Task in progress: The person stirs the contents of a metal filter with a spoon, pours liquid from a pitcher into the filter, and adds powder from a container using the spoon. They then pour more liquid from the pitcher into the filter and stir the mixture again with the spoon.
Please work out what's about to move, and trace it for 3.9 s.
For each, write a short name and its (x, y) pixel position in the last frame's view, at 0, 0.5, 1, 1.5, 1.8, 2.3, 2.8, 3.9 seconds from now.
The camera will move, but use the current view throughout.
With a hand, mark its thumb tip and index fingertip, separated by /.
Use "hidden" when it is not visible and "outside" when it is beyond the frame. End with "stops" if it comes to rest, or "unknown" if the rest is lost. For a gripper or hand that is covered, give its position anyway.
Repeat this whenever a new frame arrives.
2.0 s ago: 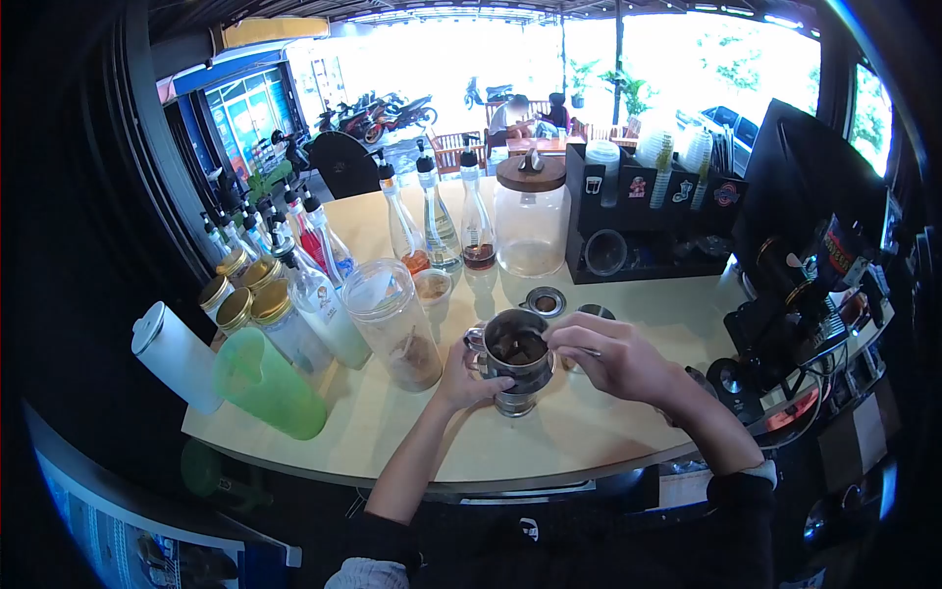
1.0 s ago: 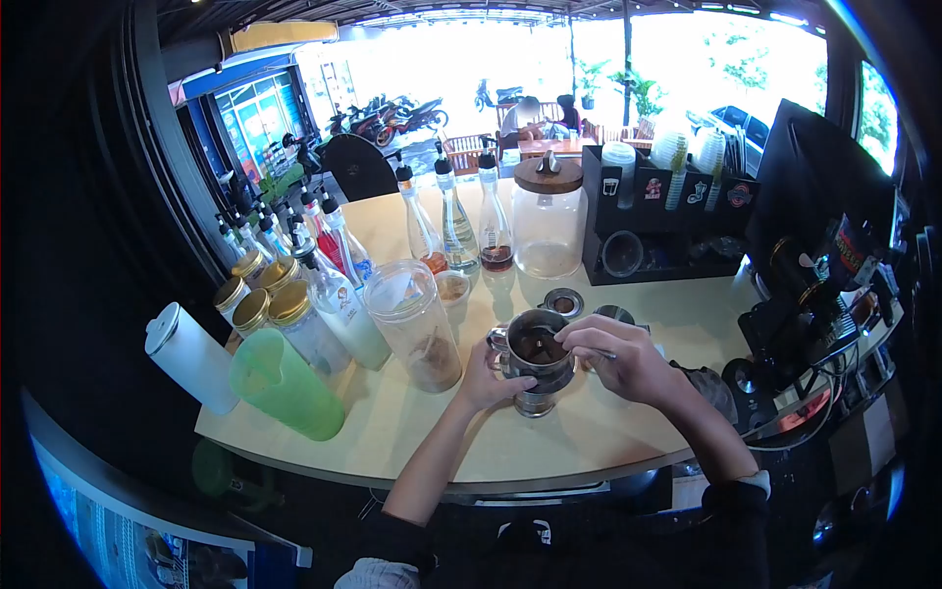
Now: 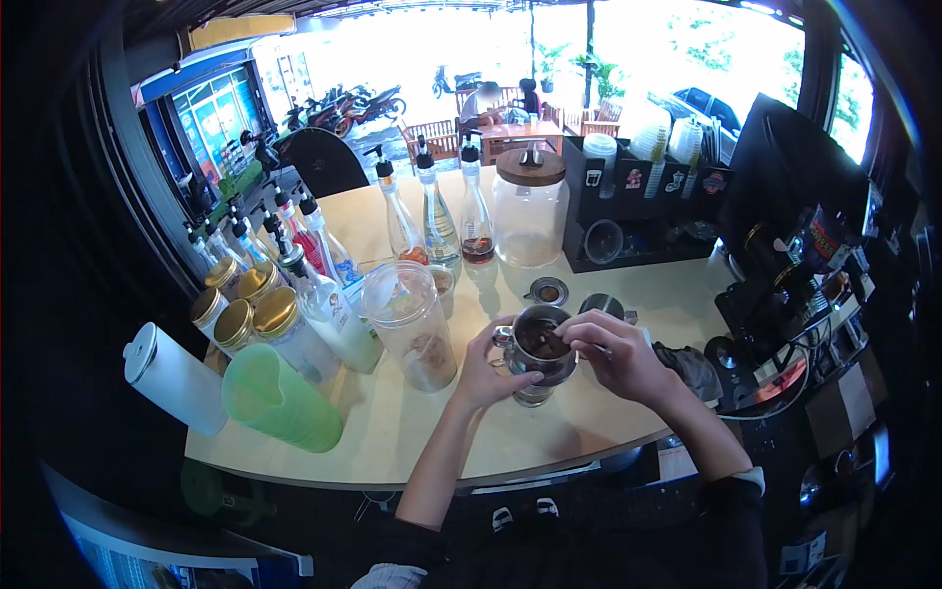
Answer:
metal spoon: (565, 340) (582, 339) (593, 338) (599, 336) (606, 328) (601, 307) (595, 300) (589, 301)
left hand: (541, 376)/(522, 313) (566, 367)/(520, 310) (565, 358)/(519, 309) (561, 350)/(532, 291) (551, 360)/(536, 285) (545, 359)/(540, 287) (547, 359)/(546, 288) (537, 359)/(529, 290)
right hand: (569, 347)/(569, 334) (580, 347)/(575, 333) (590, 344)/(582, 332) (594, 345)/(589, 329) (600, 335)/(591, 326) (602, 305)/(582, 308) (603, 289)/(583, 300) (589, 300)/(575, 305)

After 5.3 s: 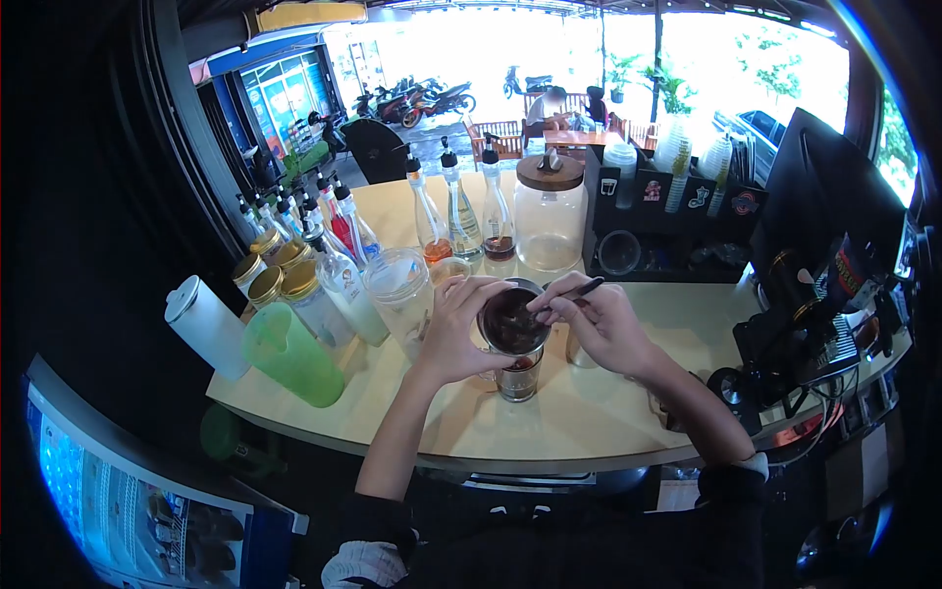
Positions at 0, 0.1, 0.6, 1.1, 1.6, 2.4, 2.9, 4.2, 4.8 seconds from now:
metal spoon: (556, 302) (549, 304) (540, 299) (532, 301) (550, 294) (554, 296) (548, 283) (533, 306) (552, 300)
right hand: (555, 298)/(543, 300) (552, 298)/(542, 300) (543, 295)/(533, 296) (531, 305)/(523, 306) (548, 291)/(543, 298) (545, 300)/(537, 305) (541, 283)/(535, 292) (536, 301)/(527, 309) (547, 296)/(539, 300)

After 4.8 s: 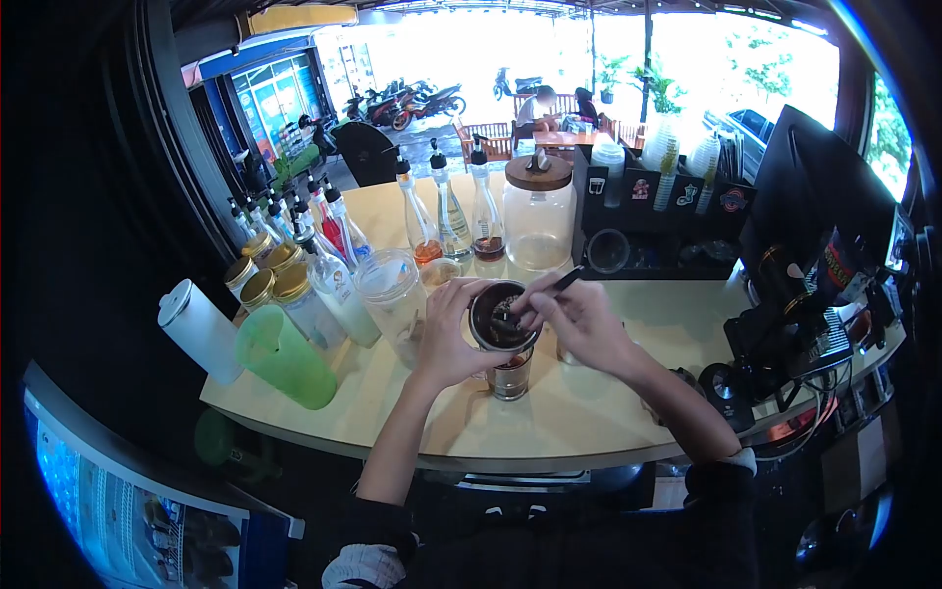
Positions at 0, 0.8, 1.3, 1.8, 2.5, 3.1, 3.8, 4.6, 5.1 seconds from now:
metal spoon: (540, 297) (541, 296) (490, 293) (456, 294) (458, 300) (467, 296) (451, 294) stops
small steel pitcher: (570, 350) (570, 350) (570, 350) (588, 333) (550, 279) (521, 267) (502, 280) (486, 275) (504, 281)
left hand: (510, 349)/(494, 281) (510, 337)/(485, 274) (493, 298)/(491, 289) (465, 291)/(463, 287) (469, 297)/(463, 289) (479, 294)/(477, 287) (464, 292)/(458, 284) unknown
right hand: (535, 293)/(527, 297) (531, 293)/(528, 292) (587, 292)/(585, 279) (609, 325)/(607, 336) (601, 248)/(609, 264) (576, 243)/(587, 252) (565, 244)/(583, 254) (555, 231)/(571, 238) (581, 235)/(597, 246)

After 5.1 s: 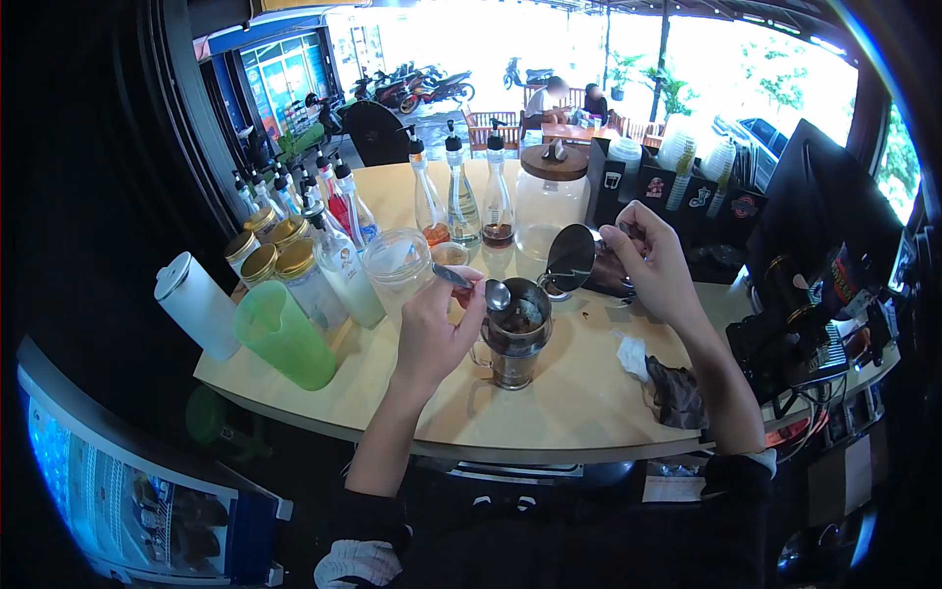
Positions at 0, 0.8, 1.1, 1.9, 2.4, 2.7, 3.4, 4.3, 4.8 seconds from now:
metal spoon: (471, 284) (475, 292) (475, 294) (497, 297) (571, 311) (551, 313) (565, 298) (566, 296) (584, 293)
small steel pitcher: (587, 262) (582, 271) (608, 298) (604, 338) stops
left hand: (482, 282)/(476, 274) (483, 289)/(482, 281) (479, 291)/(474, 282) (500, 294)/(502, 285) (528, 312)/(528, 289) (527, 343)/(507, 281) (514, 341)/(515, 268) (516, 341)/(524, 274) (514, 335)/(513, 264)
right hand: (605, 228)/(620, 239) (607, 232)/(618, 246) (635, 264)/(637, 279) (615, 306)/(618, 300) (567, 316)/(559, 300) (558, 313)/(549, 307) (589, 281)/(568, 284) (576, 276)/(561, 286) (606, 271)/(588, 279)

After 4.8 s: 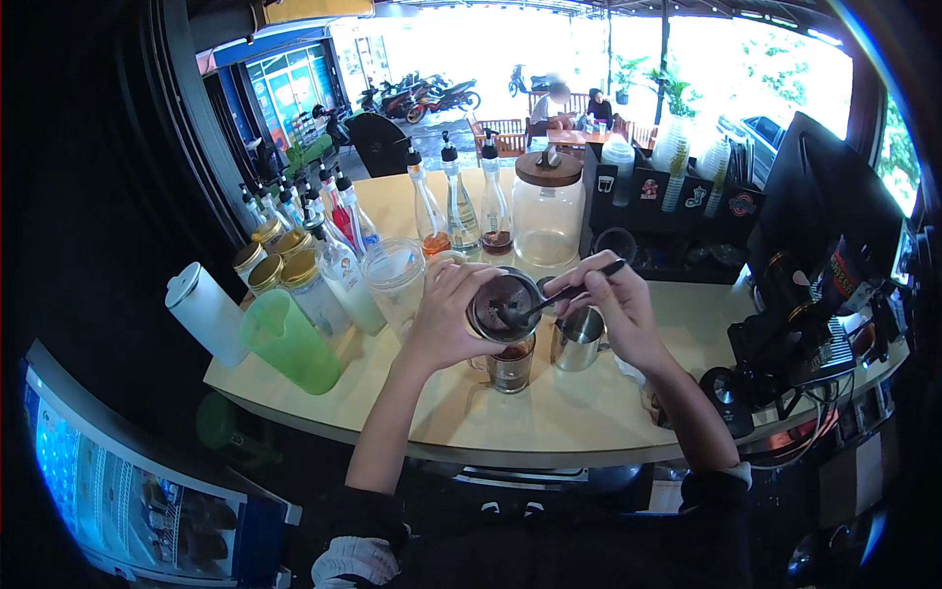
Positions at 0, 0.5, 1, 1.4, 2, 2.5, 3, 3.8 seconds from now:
metal spoon: (564, 294) (581, 308) (544, 366) (541, 377) stops
small steel pitcher: (577, 339) (577, 339) (577, 339) (577, 339) (577, 339) (571, 335) (555, 260) (521, 241)
left hand: (503, 338)/(500, 269) (505, 319)/(484, 260) (509, 326)/(485, 270) (511, 340)/(495, 277) (511, 337)/(491, 278) (512, 340)/(495, 281) (507, 336)/(502, 285) (503, 339)/(504, 289)
right hand: (585, 273)/(569, 281) (615, 313)/(606, 306) (554, 383)/(548, 372) (543, 397)/(538, 376) (573, 366)/(572, 348) (605, 323)/(605, 332) (608, 253)/(615, 261) (568, 247)/(580, 248)

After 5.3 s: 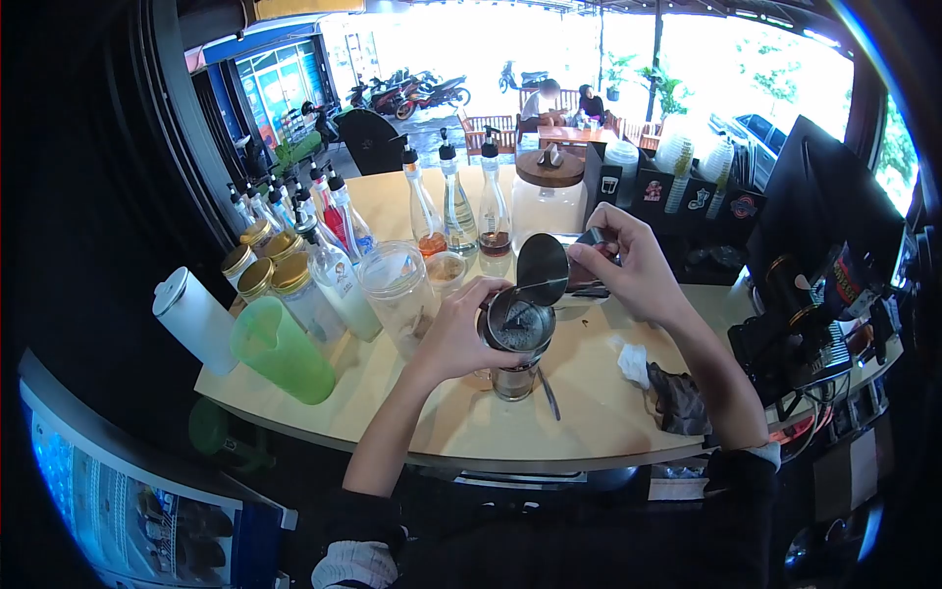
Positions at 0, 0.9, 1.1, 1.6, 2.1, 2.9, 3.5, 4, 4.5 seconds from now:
small steel pitcher: (559, 269) (574, 279) (569, 278) (571, 276) (594, 287) (579, 347) (576, 351) (465, 393) (465, 393)
clear plastic powder container: (403, 296) (403, 296) (403, 296) (403, 296) (403, 296) (403, 296) (403, 296) (409, 306) (427, 339)
left hand: (528, 355)/(510, 286) (513, 348)/(501, 281) (515, 351)/(500, 285) (513, 354)/(498, 288) (512, 346)/(490, 280) (522, 356)/(502, 289) (453, 340)/(403, 283) (437, 346)/(400, 295) (433, 370)/(394, 310)
right hand: (572, 246)/(592, 245) (586, 255)/(610, 256) (582, 256)/(605, 255) (585, 249)/(604, 250) (620, 260)/(633, 269) (603, 322)/(611, 332) (613, 333)/(616, 336) (477, 313)/(474, 294) (414, 363)/(412, 353)

